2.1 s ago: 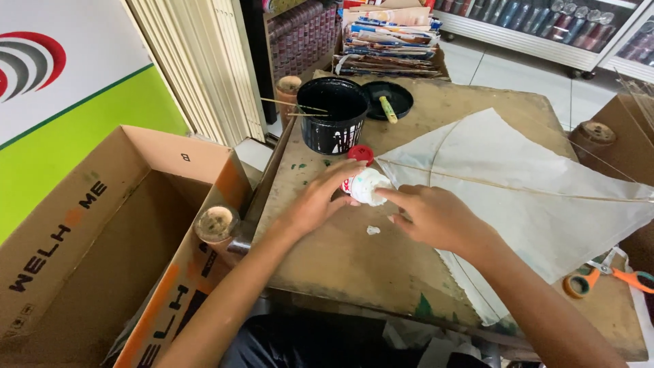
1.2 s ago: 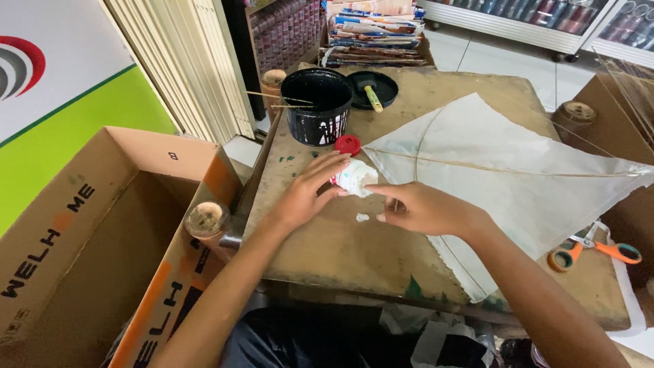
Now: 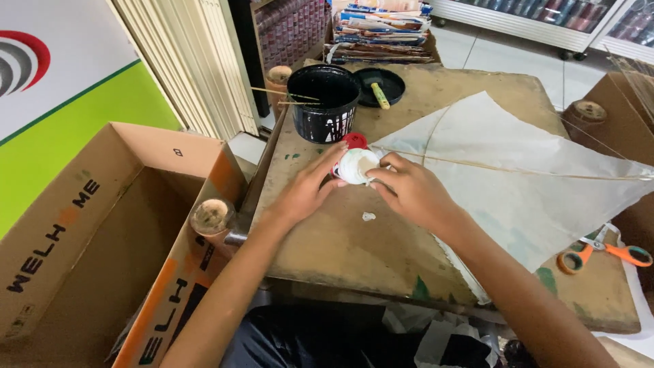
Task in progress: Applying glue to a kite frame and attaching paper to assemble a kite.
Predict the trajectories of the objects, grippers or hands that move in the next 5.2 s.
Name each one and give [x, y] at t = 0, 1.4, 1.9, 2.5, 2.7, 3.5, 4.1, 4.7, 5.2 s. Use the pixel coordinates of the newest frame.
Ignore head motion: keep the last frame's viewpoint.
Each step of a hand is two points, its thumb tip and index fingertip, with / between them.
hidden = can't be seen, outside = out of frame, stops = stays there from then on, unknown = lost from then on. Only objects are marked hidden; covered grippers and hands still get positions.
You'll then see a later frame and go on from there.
white glue jar with red label: [354, 167] [353, 168] [337, 157] stops
left hand: [346, 184]/[348, 148] [351, 188]/[351, 150] [335, 170]/[305, 125] [406, 209]/[419, 189] [404, 210]/[416, 186] [409, 208]/[409, 187] [409, 209]/[410, 189] [408, 210]/[410, 191] [417, 207]/[412, 187]
right hand: [376, 185]/[369, 178] [390, 193]/[371, 182] [411, 198]/[398, 169] [439, 228]/[428, 210] [437, 231]/[430, 210] [431, 255]/[433, 222] [441, 279]/[444, 226] [447, 286]/[447, 245] [447, 275]/[442, 232]

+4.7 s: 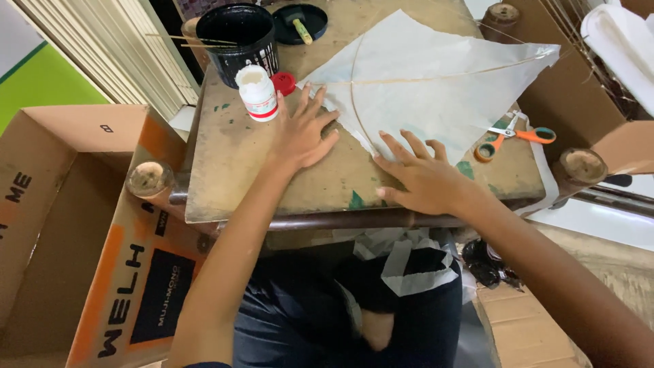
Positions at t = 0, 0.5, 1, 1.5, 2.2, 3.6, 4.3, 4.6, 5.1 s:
white paper kite with bamboo frame: [418, 90] [420, 87] [415, 85] [418, 87] [409, 75] stops
left hand: [336, 133]/[338, 116] [342, 128]/[339, 112] [340, 118]/[336, 95] [304, 112]/[308, 97] [263, 112]/[239, 70] [266, 112]/[247, 77] [271, 115]/[252, 77] stops
right hand: [377, 191]/[376, 157] [376, 182]/[369, 146] [365, 168]/[360, 134] [344, 135]/[340, 93] [246, 88]/[249, 77] [263, 74]/[249, 74] [258, 97]/[253, 70] [273, 110]/[266, 90] [273, 95]/[262, 76]

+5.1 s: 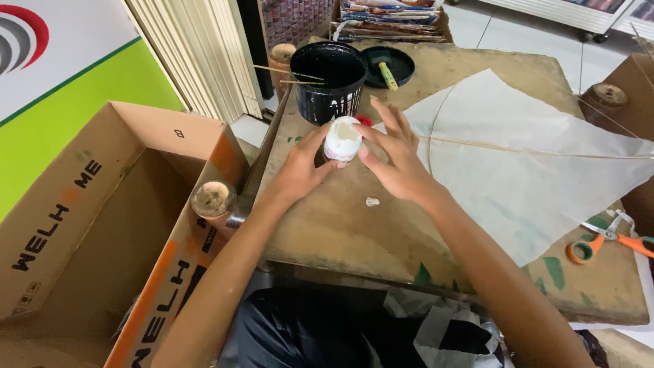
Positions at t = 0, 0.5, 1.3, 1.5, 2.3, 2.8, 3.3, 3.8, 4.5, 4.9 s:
left hand: [346, 163]/[336, 122] [342, 161]/[332, 120] [343, 162]/[332, 122] [342, 160]/[331, 119] [343, 164]/[332, 122] [342, 164]/[334, 124] [343, 163]/[330, 122] [340, 166]/[335, 128] [344, 169]/[340, 130] [337, 160]/[304, 109]
right hand: [361, 150]/[351, 127] [363, 144]/[349, 131] [386, 133]/[355, 135] [401, 125]/[365, 130] [398, 125]/[367, 133] [344, 166]/[353, 137] [348, 172]/[370, 144] [348, 179]/[363, 155] [354, 190]/[364, 161] [435, 188]/[429, 164]

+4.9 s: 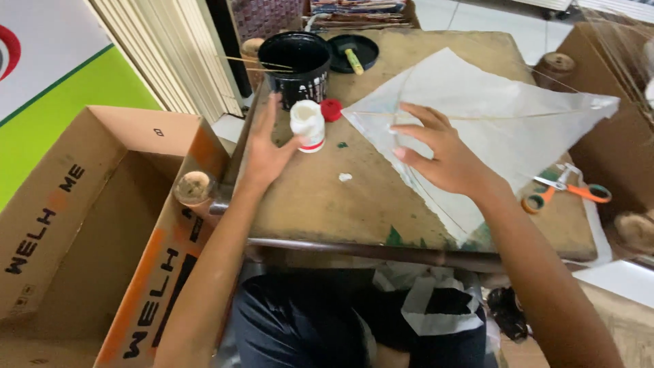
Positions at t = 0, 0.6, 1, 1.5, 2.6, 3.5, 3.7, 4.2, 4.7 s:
left hand: [307, 137]/[271, 91] [404, 183]/[416, 172] [409, 192]/[422, 173] [410, 197]/[422, 179] [408, 199]/[421, 179] [427, 196]/[438, 171] [427, 194]/[440, 171] [422, 195]/[437, 187] [410, 179]/[426, 177]
right hand: [393, 150]/[388, 131] [447, 210]/[432, 185] [443, 203]/[434, 182] [439, 225]/[437, 200] [447, 250]/[449, 215] [478, 235]/[470, 201] [487, 228]/[480, 198] [474, 225]/[467, 198] [489, 218]/[474, 193]

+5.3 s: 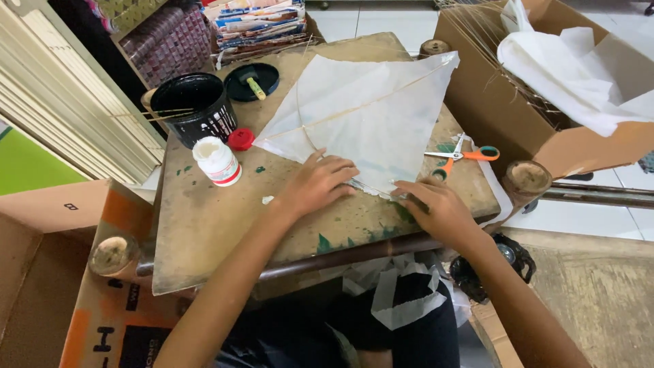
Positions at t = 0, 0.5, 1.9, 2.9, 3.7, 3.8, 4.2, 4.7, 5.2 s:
left hand: [355, 191]/[356, 175] [361, 183]/[364, 179] [383, 185]/[385, 179] [384, 190]/[384, 181] [391, 192]/[392, 180] [390, 188]/[392, 179] [393, 191]/[394, 176] [394, 177]/[398, 171] [386, 171]/[397, 163]
right hand: [406, 202]/[392, 184] [407, 207]/[400, 183] [426, 188]/[415, 152] [424, 200]/[414, 165] [419, 199]/[414, 164] [422, 194]/[414, 164] [426, 188]/[414, 160] [427, 185]/[417, 159] [420, 184]/[411, 158]

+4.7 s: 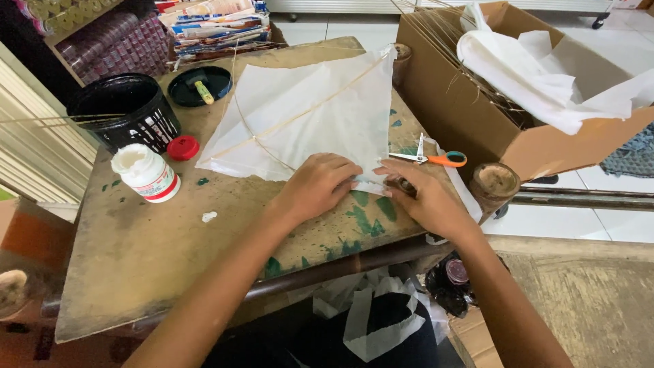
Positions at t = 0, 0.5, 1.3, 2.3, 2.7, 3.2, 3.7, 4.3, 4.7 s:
left hand: [355, 183]/[359, 176] [347, 177]/[359, 168] [344, 190]/[351, 167] [329, 187]/[334, 170] [323, 178]/[332, 166] [314, 161]/[326, 150] [280, 186]/[289, 168] [289, 179]/[292, 176] [255, 179]/[268, 159]
right hand: [390, 191]/[378, 161] [381, 189]/[369, 160] [389, 195]/[374, 168] [347, 184]/[343, 143] [347, 181]/[348, 141] [354, 173]/[346, 146] [360, 185]/[350, 140] [328, 177]/[304, 146] [346, 174]/[324, 142]

